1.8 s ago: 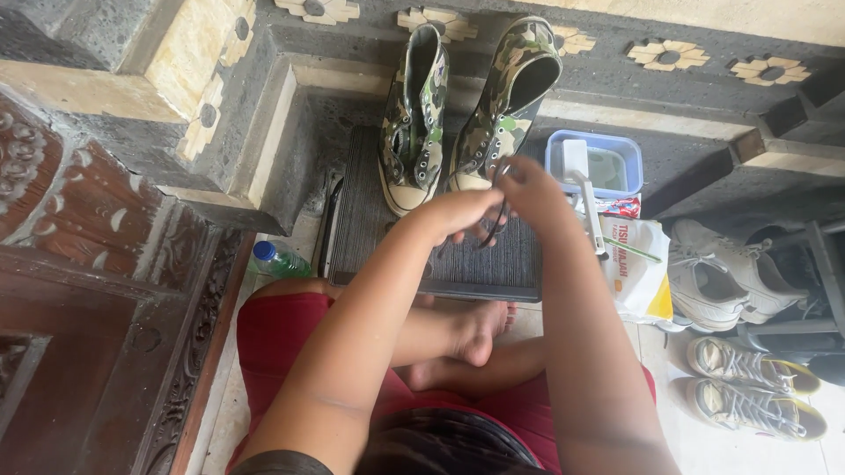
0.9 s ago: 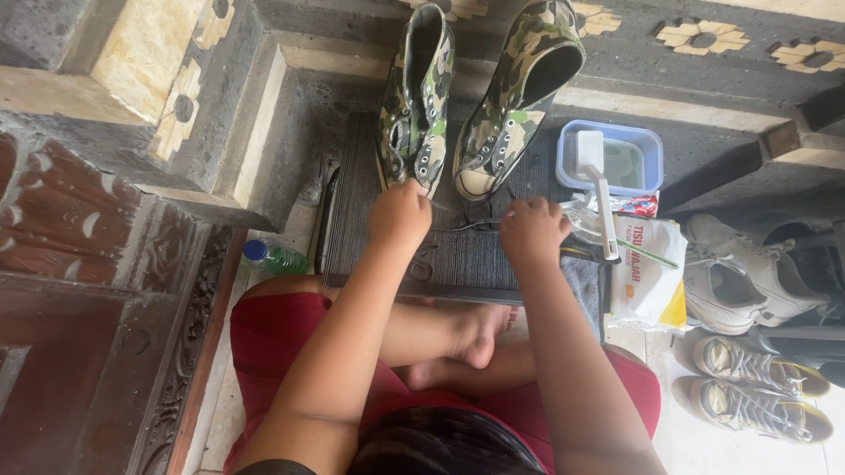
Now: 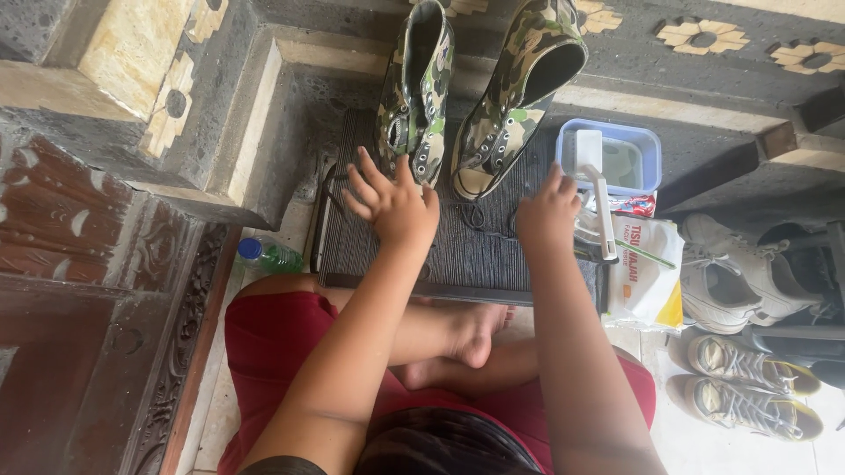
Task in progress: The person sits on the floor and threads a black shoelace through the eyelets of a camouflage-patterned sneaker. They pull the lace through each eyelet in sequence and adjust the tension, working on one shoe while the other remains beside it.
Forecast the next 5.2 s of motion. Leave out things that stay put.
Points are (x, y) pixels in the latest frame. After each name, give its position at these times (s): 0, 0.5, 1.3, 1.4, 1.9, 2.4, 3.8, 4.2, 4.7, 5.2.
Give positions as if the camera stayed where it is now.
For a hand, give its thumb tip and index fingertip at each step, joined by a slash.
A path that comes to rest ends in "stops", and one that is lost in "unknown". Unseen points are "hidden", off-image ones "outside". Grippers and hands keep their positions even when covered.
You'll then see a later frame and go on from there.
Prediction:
camouflage high-top sneaker: (515, 100) (515, 100) (515, 100) (515, 100) (526, 110) (528, 109) (519, 126) stops
black shoelace: (486, 227) (477, 215) (507, 208) (510, 203) (503, 194) (502, 196) (504, 217) (504, 217) (513, 204) (510, 204)
left hand: (419, 188)/(401, 159) (453, 223)/(450, 211) (498, 202)/(500, 168) (499, 201)/(496, 164) (489, 185)/(491, 176) (490, 185)/(500, 177) (494, 189)/(499, 178) (496, 185)/(498, 179) (493, 185)/(491, 184) (496, 191)/(500, 183)
right hand: (530, 203)/(556, 172) (489, 225)/(493, 227) (519, 213)/(522, 216) (519, 206)/(521, 208) (514, 186)/(517, 184) (513, 187)/(517, 183) (512, 194)/(511, 190) stops

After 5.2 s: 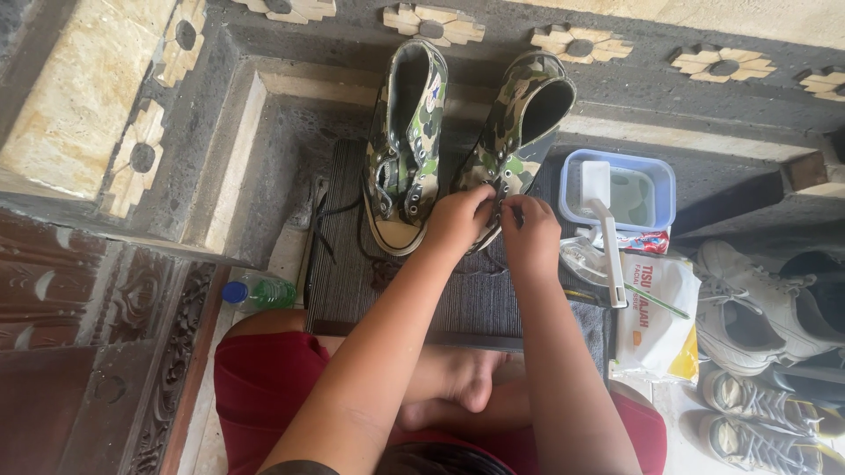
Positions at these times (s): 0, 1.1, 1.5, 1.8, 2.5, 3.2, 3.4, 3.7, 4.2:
black shoelace: (507, 219) (495, 208) (493, 199) (495, 184) (491, 195) (474, 209) stops
left hand: (492, 205)/(496, 197) (475, 200)/(473, 196) (476, 183)/(477, 179) (475, 177)/(481, 169) (501, 214)/(489, 186) (485, 178)/(499, 179) (459, 174)/(476, 183) (453, 175)/(469, 187) (449, 173)/(471, 186)
right hand: (509, 209)/(510, 204) (490, 215)/(505, 186) (496, 216)/(499, 190) (502, 200)/(505, 191) (507, 192)/(504, 190) (532, 194)/(533, 175) (506, 220)/(515, 213) (503, 222)/(509, 223) (501, 207)/(503, 201)

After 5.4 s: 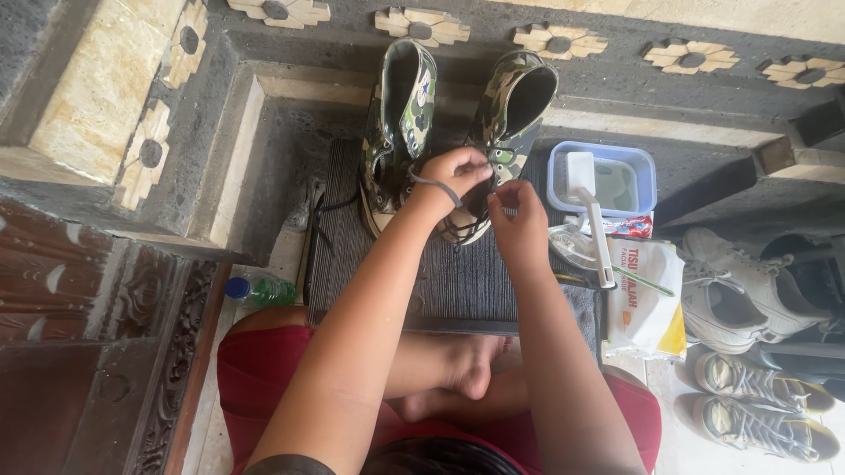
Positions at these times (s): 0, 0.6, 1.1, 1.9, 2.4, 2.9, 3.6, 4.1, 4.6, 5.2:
black shoelace: (462, 205) (463, 203) (462, 213) (457, 220) (467, 218) (468, 214) (476, 215) (476, 218) (502, 202) (485, 231)
left hand: (493, 170)/(489, 161) (495, 154)/(493, 147) (486, 182)/(480, 174) (489, 214)/(478, 185) (483, 210)/(478, 188) (486, 207)/(476, 190) (487, 212)/(475, 192) (488, 211)/(475, 191) (485, 209)/(472, 189) (480, 205)/(473, 190)
right hand: (494, 198)/(499, 192) (486, 214)/(484, 209) (477, 229)/(489, 226) (489, 228)/(495, 224) (502, 217)/(507, 209) (489, 218)/(488, 219) (505, 225)/(514, 224) (490, 228)/(492, 214) (567, 177)/(569, 172) (498, 235)/(502, 215)

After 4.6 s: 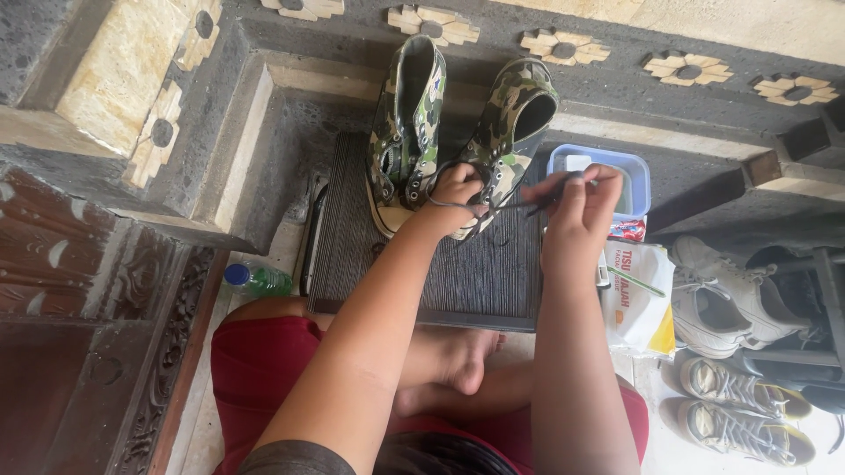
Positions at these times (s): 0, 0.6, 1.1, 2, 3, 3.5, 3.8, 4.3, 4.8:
black shoelace: (508, 205) (488, 233) (505, 226) (478, 214) (469, 213) (476, 191) (479, 192) (478, 206) (481, 204)
left hand: (489, 212)/(476, 191) (484, 208)/(477, 193) (482, 212)/(480, 193) (486, 162)/(476, 158) (473, 160)/(469, 174) (457, 139)/(459, 160) (457, 136)/(458, 158) (460, 141)/(458, 153) (468, 154)/(462, 153)
right hand: (578, 181)/(580, 177) (501, 238)/(505, 218) (564, 181)/(563, 176) (511, 216)/(510, 205) (464, 224)/(490, 181) (472, 216)/(503, 187) (496, 215)/(502, 217) (523, 232)/(528, 229) (480, 217)/(511, 194)

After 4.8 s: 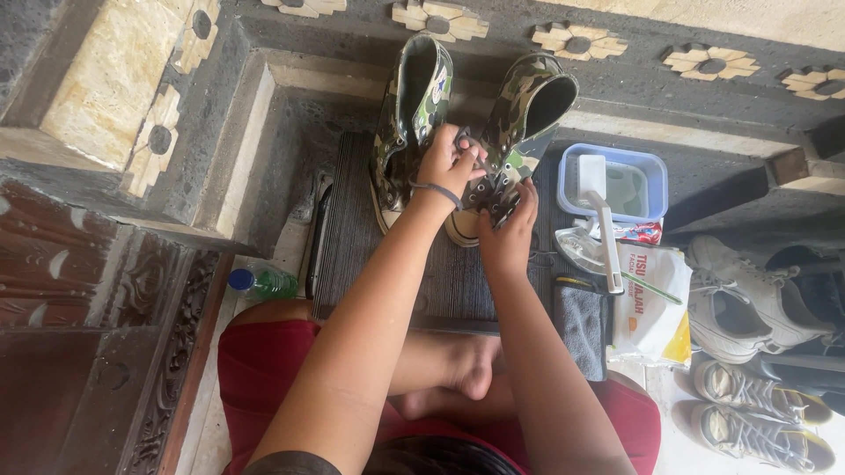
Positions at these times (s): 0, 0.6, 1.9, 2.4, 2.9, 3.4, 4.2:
camouflage high-top sneaker: (516, 146) (518, 161) stops
black shoelace: (488, 198) (488, 205) (521, 208) (536, 211) (517, 229) (524, 230) (511, 215)
left hand: (475, 147)/(469, 146) (478, 160)/(465, 156) (461, 217)/(459, 212) (478, 261)/(475, 272) (511, 190)/(520, 208) (478, 237)/(484, 236) (486, 205)/(492, 192)
right hand: (487, 212)/(519, 187) (520, 212)/(527, 205) (565, 208)/(561, 197) (602, 189)/(561, 180) (541, 219)/(498, 213) (569, 224)/(571, 215) (534, 221)/(531, 200)

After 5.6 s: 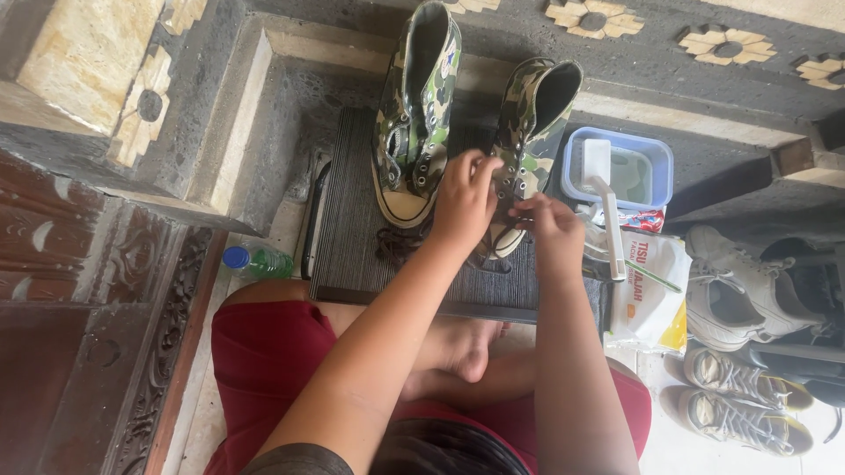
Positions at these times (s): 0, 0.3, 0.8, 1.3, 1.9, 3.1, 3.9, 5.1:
black shoelace: (504, 227) (496, 238) (496, 243) (494, 244) (498, 243) (490, 238) (495, 238) (522, 211)
left hand: (485, 184)/(498, 162) (500, 175)/(516, 157) (524, 168)/(523, 181) (475, 211)/(497, 184) (506, 203)/(505, 188) (516, 188)/(497, 189) (496, 192)/(504, 192) (520, 178)/(520, 176)
right hand: (540, 199)/(520, 206) (509, 210)/(512, 207) (508, 213)/(512, 209) (508, 226)/(511, 226) (512, 224)/(517, 228) (504, 205)/(506, 215) (502, 199)/(517, 187) (583, 137)/(587, 124)

